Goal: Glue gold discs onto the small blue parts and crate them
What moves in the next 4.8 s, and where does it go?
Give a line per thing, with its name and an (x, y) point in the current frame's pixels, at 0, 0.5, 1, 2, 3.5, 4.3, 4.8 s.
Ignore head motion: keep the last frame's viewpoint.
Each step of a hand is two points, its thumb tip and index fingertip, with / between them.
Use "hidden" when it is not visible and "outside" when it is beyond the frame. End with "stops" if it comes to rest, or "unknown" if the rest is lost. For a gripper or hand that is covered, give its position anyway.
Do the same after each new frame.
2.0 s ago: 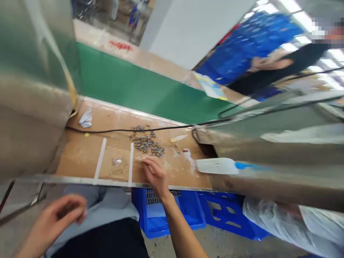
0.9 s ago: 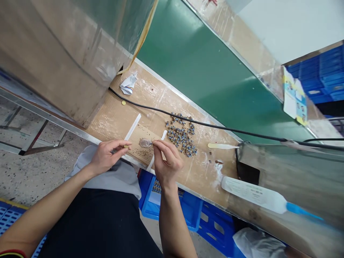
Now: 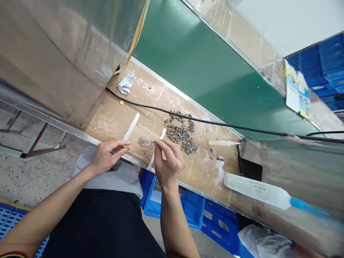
small blue metal part: (153, 141) (153, 143) (153, 143) (160, 158) (143, 165) (141, 167) (142, 172)
small gold disc: (125, 147) (126, 146) (127, 148) (129, 157) (137, 163) (137, 167) (140, 170)
left hand: (127, 149)/(130, 144) (128, 148)/(130, 143) (130, 150)/(132, 144) (131, 158)/(132, 157) (141, 169)/(149, 157) (139, 169)/(149, 162) (137, 172)/(147, 169)
right hand: (158, 145)/(154, 141) (158, 145)/(153, 142) (160, 146)/(155, 142) (164, 159)/(164, 156) (147, 166)/(147, 165) (146, 172)/(145, 171) (143, 180)/(143, 182)

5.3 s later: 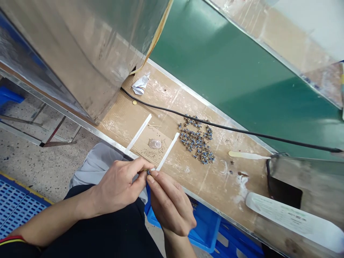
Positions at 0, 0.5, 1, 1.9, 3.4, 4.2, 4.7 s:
small blue metal part: (149, 172) (151, 173) (149, 172) (154, 179) (158, 189) stops
small gold disc: (147, 171) (149, 169) (148, 169) (155, 173) (158, 181) (159, 182) (159, 185)
left hand: (144, 172)/(155, 172) (148, 173)/(159, 168) (146, 171)/(160, 169) (153, 175)/(160, 168) (153, 180)/(157, 184) (153, 182)/(157, 186) (154, 183)/(161, 186)
right hand: (148, 182)/(149, 183) (151, 181)/(152, 182) (154, 180)/(152, 179) (152, 189)/(153, 192) (160, 182)/(163, 183) (161, 185)/(163, 186) (161, 186)/(165, 188)

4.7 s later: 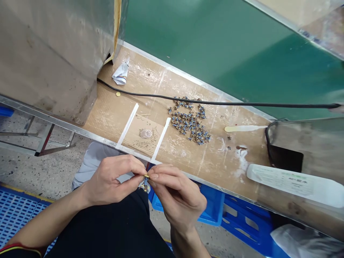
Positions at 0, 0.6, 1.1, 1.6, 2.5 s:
small blue metal part: (145, 183) (139, 166) (144, 165) (153, 173) hidden
small gold disc: (147, 176) (145, 167) (150, 169) hidden hidden
left hand: (142, 176)/(147, 178) (147, 170)/(143, 172) (151, 172)/(151, 174) (159, 169)/(152, 171) (164, 179)/(160, 179)
right hand: (151, 177)/(150, 179) (149, 167)/(145, 163) (153, 166)/(148, 164) (158, 173)/(160, 165) (185, 179)/(187, 180)

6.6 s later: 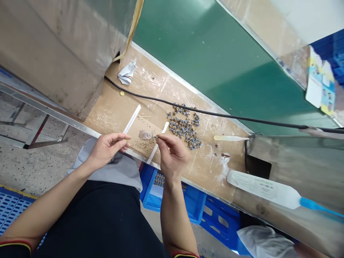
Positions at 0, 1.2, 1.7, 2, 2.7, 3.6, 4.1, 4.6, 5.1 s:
small blue metal part: (155, 137) (151, 134) (154, 136) (154, 136) (153, 137) (153, 138) (152, 152) (159, 140) (153, 137)
small gold disc: hidden hidden hidden hidden hidden (128, 145) (132, 151) (128, 152) (127, 149)
left hand: (128, 141)/(131, 138) (126, 137)/(129, 141) (127, 139)/(130, 142) (126, 141)/(129, 139) (126, 140)/(129, 138) (131, 148)/(132, 142) (136, 152)/(138, 149) (130, 155)/(131, 155) (131, 151)/(133, 149)
right hand: (160, 139)/(158, 137) (156, 137)/(152, 135) (158, 138)/(155, 135) (158, 138)/(156, 135) (158, 139)/(154, 136) (159, 141)/(157, 138) (155, 154)/(155, 151) (163, 143)/(162, 139) (158, 140)/(153, 137)

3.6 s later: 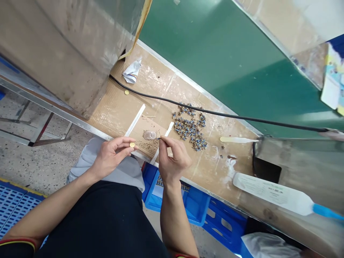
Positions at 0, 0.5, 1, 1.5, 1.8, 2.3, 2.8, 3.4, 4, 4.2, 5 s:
small blue metal part: (158, 138) (157, 153) (165, 141) (158, 138) (158, 138) (145, 155) (142, 155) (142, 155) (141, 157) (142, 159) (143, 162)
small gold disc: (132, 145) (137, 151) (132, 152) (131, 149) (130, 148) (139, 153) (138, 154) (139, 155) (139, 158) (140, 157) (142, 159)
left hand: (136, 148)/(136, 142) (140, 152)/(143, 149) (135, 155)/(136, 155) (135, 151)/(137, 149) (136, 151)/(137, 146) (142, 158)/(147, 149) (138, 158)/(146, 148) (139, 159)/(147, 149) (138, 160)/(147, 153) (139, 161)/(149, 153) (140, 163)/(150, 157)
right hand: (164, 141)/(162, 138) (160, 155)/(160, 152) (169, 144)/(168, 140) (163, 141)/(158, 137) (164, 140)/(159, 137) (151, 159)/(151, 156) (148, 158)/(146, 155) (149, 160)/(146, 156) (146, 164)/(143, 162) (145, 166)/(143, 165) (144, 169)/(145, 170)

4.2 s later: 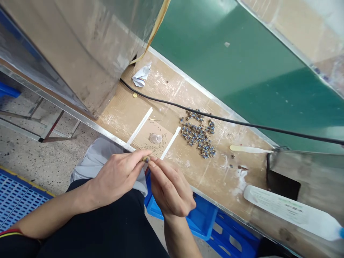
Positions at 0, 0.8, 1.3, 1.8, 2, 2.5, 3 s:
small blue metal part: (147, 160) (149, 163) (150, 170) (156, 173) (159, 172) (193, 191) hidden
small gold disc: (146, 158) (148, 160) (151, 163) (156, 167) (160, 166) hidden hidden
left hand: (145, 162)/(155, 155) (146, 164)/(156, 159) (147, 164)/(153, 163) (150, 167)/(156, 170) (157, 168)/(157, 169) (169, 183)/(165, 176) (156, 175)/(153, 171)
right hand: (150, 168)/(150, 165) (149, 171)/(151, 171) (155, 165)/(155, 164) (160, 169)/(159, 170) (165, 169)/(164, 169) (193, 194)/(191, 189) (183, 187)/(185, 189)

